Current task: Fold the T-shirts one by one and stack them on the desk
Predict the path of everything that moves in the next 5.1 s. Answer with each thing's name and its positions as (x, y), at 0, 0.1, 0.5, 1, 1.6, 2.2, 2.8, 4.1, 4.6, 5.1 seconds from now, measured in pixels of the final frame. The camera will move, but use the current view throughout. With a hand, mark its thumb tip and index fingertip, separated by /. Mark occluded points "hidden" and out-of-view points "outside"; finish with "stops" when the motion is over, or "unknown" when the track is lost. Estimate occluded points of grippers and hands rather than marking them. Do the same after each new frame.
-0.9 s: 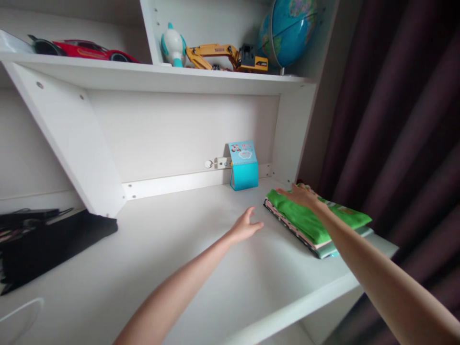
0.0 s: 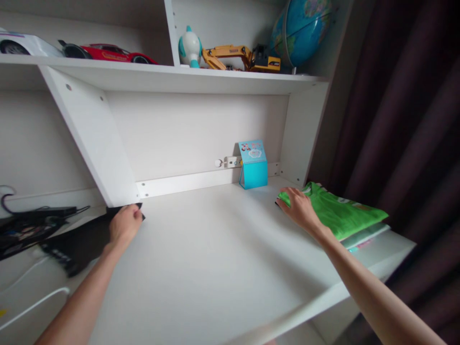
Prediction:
black T-shirt with white lettering: (88, 240) (127, 225) (249, 267) (250, 267) (262, 275) (257, 248) (218, 236) (206, 264) (210, 264) (213, 255)
left hand: (143, 210)/(142, 216) (178, 206)/(180, 211) (246, 299)/(250, 312) (204, 245)/(199, 244) (222, 242)/(227, 231) (174, 260)/(172, 259) (198, 211)/(200, 203) (187, 244)/(189, 229) (179, 220)/(179, 215) (160, 216)/(155, 212)
right hand: (279, 200)/(278, 192) (266, 204)/(263, 196) (276, 234)/(271, 234) (274, 239)/(272, 243) (222, 265)/(226, 251) (303, 214)/(308, 218) (239, 210)/(233, 200) (264, 259)/(269, 275) (227, 226)/(227, 221) (238, 207)/(241, 200)

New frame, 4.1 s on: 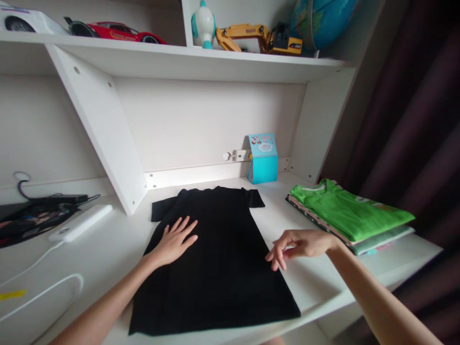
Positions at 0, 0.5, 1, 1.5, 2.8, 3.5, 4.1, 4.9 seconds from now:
black T-shirt with white lettering: (213, 257) (218, 256) (220, 248) (220, 248) (220, 248) (223, 244) (229, 241) (239, 242)
left hand: (195, 236)/(196, 221) (187, 212)/(186, 206) (166, 207)/(162, 203) (187, 211)/(186, 204) (187, 211)/(186, 204) (161, 208)/(156, 200) (160, 201)/(159, 194) (214, 187)/(212, 181)
right hand: (278, 257)/(283, 273) (236, 220)/(235, 215) (245, 202)/(248, 194) (238, 204)/(240, 194) (255, 272)/(250, 244) (143, 343)/(152, 321) (181, 302)/(182, 299) (236, 290)/(220, 275)

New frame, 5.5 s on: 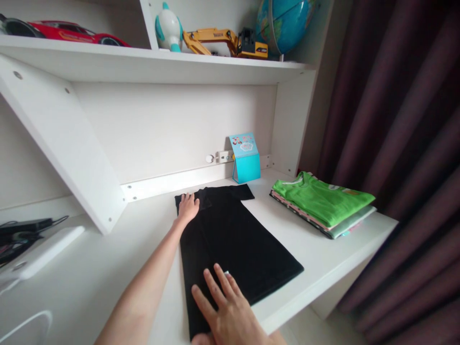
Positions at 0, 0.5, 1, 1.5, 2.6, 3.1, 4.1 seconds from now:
black T-shirt with white lettering: (226, 247) (226, 256) (223, 253) (227, 254) (230, 253) (233, 253) (226, 258)
right hand: (187, 337)/(190, 288) (207, 238)/(207, 238) (202, 208)/(204, 203) (202, 207)/(203, 203) (246, 197)/(250, 195) (239, 192)/(242, 191) (246, 245)/(250, 243)

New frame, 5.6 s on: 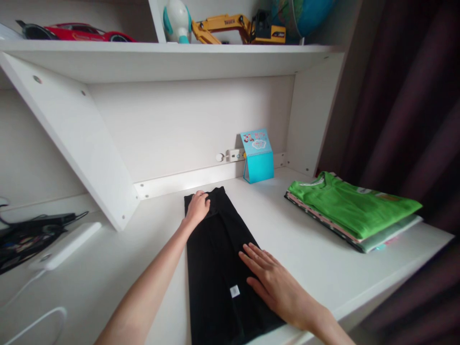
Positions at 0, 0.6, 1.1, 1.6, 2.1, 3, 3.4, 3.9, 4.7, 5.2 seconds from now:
black T-shirt with white lettering: (222, 259) (217, 252) (217, 252) (217, 252) (221, 252) (228, 246) (229, 247) (230, 243) (232, 235) (235, 249)
left hand: (209, 201)/(210, 196) (233, 202)/(224, 189) (222, 191)/(215, 187) (236, 222)/(226, 207) outside/(229, 324) (199, 229)/(199, 228) (198, 217)/(200, 217) (199, 225)/(195, 223) (202, 258)/(211, 243) (202, 238)/(205, 231)
right hand: (248, 279)/(239, 254) (251, 288)/(238, 257) (250, 284)/(237, 257) (250, 289)/(238, 260) (268, 326)/(254, 287) (236, 212)/(237, 213) (234, 213)/(236, 212) (234, 212)/(236, 208) (261, 231)/(252, 235) (259, 288)/(244, 293)

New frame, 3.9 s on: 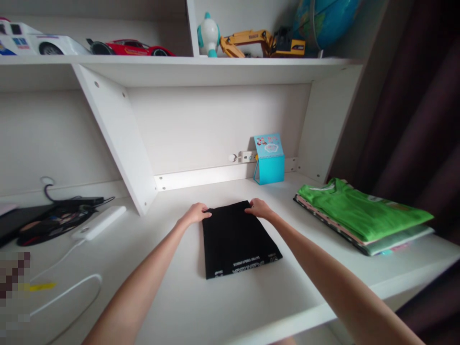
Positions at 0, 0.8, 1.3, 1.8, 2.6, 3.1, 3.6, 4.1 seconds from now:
black T-shirt with white lettering: (237, 239) (241, 229) (243, 243) (247, 254) (306, 229) (380, 152) (371, 211) (366, 213)
left hand: (212, 216)/(208, 214) (218, 241)/(225, 230) (216, 226)/(218, 221) (213, 229)/(209, 217) (288, 222)/(279, 196) (349, 147)/(348, 130) (349, 228)/(345, 212) (312, 196)/(312, 197)
right hand: (245, 207)/(246, 205) (271, 224)/(262, 226) (267, 268)/(253, 271) (274, 238)/(269, 229) (335, 210)/(320, 203) (406, 139)/(398, 133) unknown

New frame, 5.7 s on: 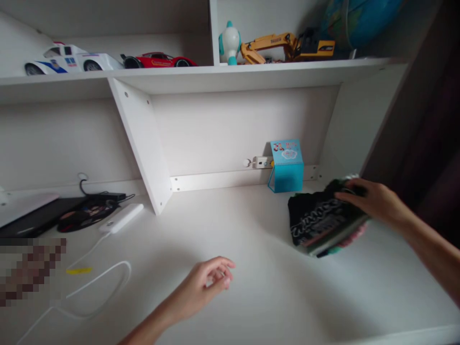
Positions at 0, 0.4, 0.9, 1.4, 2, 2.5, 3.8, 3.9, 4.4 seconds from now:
green T-shirt: hidden (120, 207) (118, 243) stops
black T-shirt with white lettering: (322, 211) (129, 240) (97, 255) stops
stack of folded T-shirts: (331, 230) (157, 230) (126, 236) (141, 245) stops
black T-shirt with colorful print: hidden (191, 219) (169, 225) (175, 226) (249, 217) (265, 231) (428, 335) (389, 278) (279, 254)
left hand: (231, 278)/(235, 271) (155, 242)/(140, 226) (173, 250)/(175, 242) (173, 222)/(173, 224) (263, 252)/(262, 260) (273, 262)/(270, 263) (246, 257)/(243, 262) (231, 205)/(233, 208) (241, 334)/(250, 318)
right hand: (314, 189)/(323, 189) (202, 193)/(194, 183) (212, 250)/(207, 247) (220, 256)/(214, 257) (268, 202)/(260, 198) (292, 246)/(281, 218) unknown

